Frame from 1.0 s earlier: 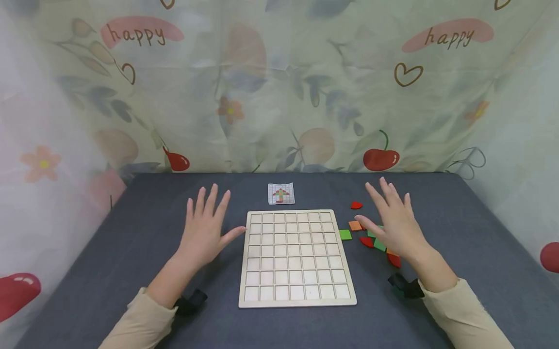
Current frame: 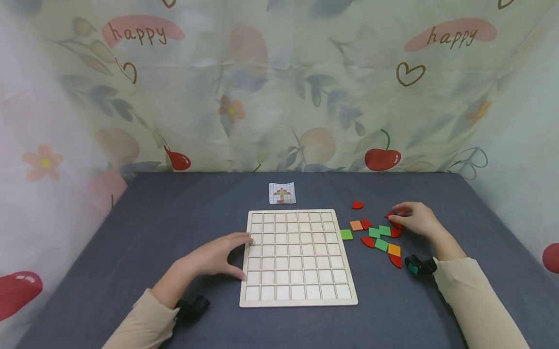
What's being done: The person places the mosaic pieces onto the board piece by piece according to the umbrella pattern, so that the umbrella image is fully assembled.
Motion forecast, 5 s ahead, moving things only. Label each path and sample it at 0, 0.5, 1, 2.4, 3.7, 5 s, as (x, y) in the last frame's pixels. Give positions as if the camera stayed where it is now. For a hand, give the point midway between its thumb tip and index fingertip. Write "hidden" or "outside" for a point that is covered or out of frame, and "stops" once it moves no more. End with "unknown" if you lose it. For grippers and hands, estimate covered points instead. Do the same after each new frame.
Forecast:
red triangle tile: (390, 216) (392, 215) (392, 214) (304, 222) (292, 227) (294, 228)
right hand: (386, 213) (384, 214) (384, 215) (302, 222) (291, 224) (360, 207)

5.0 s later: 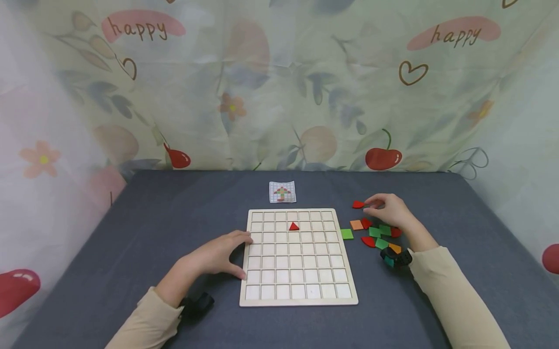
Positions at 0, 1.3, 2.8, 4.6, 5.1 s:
red quarter-circle tile: (358, 205) (357, 201) (307, 233) stops
right hand: (361, 206) (350, 202) (304, 233) stops

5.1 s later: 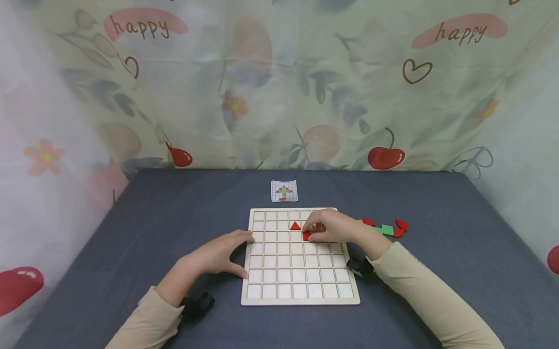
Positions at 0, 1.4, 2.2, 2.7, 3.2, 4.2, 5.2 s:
red quarter-circle tile: (369, 222) (369, 222) (368, 222) (369, 216) (362, 215) (346, 236) (344, 235)
right hand: (304, 235) (360, 219) (361, 222) (362, 218) (355, 215) (344, 222) (340, 234)

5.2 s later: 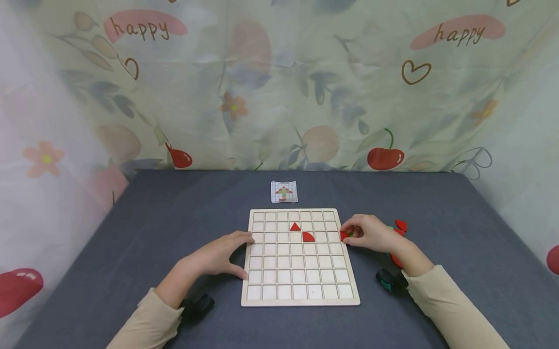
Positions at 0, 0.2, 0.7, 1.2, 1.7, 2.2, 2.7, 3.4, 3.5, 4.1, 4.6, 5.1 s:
red quarter-circle tile: (344, 236) (342, 235) (329, 242) (323, 247) stops
lime green square tile: (350, 232) (350, 232) (350, 232) (350, 232) (350, 232) (350, 232) (350, 232) (349, 233) (349, 231) (332, 234) (315, 244) (311, 247)
right hand: (340, 235) (338, 235) (325, 243) (319, 246) (318, 247) (333, 230) (351, 227) (349, 231) (350, 229) (334, 234) (317, 244) (312, 247)

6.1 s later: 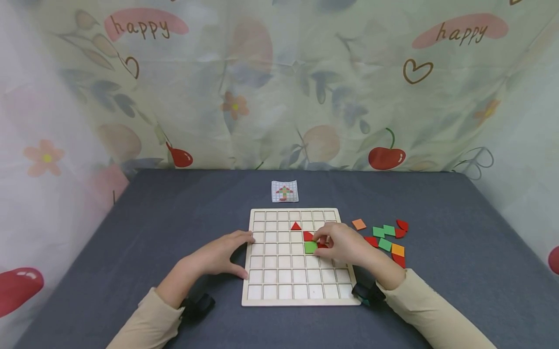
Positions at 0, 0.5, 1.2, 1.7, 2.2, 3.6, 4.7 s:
green square tile: (378, 232) (378, 232) (378, 232) (378, 231) (376, 229) (336, 228) (302, 234)
right hand: (312, 246) (314, 245) (365, 224) (371, 230) (370, 229) (333, 229) (301, 234)

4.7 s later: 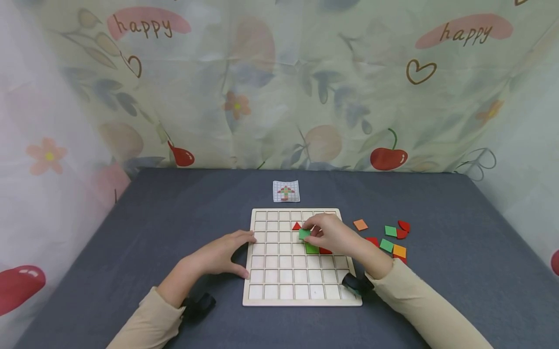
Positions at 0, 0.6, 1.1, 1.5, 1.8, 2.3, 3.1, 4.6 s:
salmon orange square tile: (361, 225) (361, 225) (361, 225) (361, 225) (361, 225) (360, 225) (360, 225) (325, 230)
right hand: (302, 235) (296, 236) (295, 235) (295, 235) (301, 231) (337, 217) (359, 223) (327, 231)

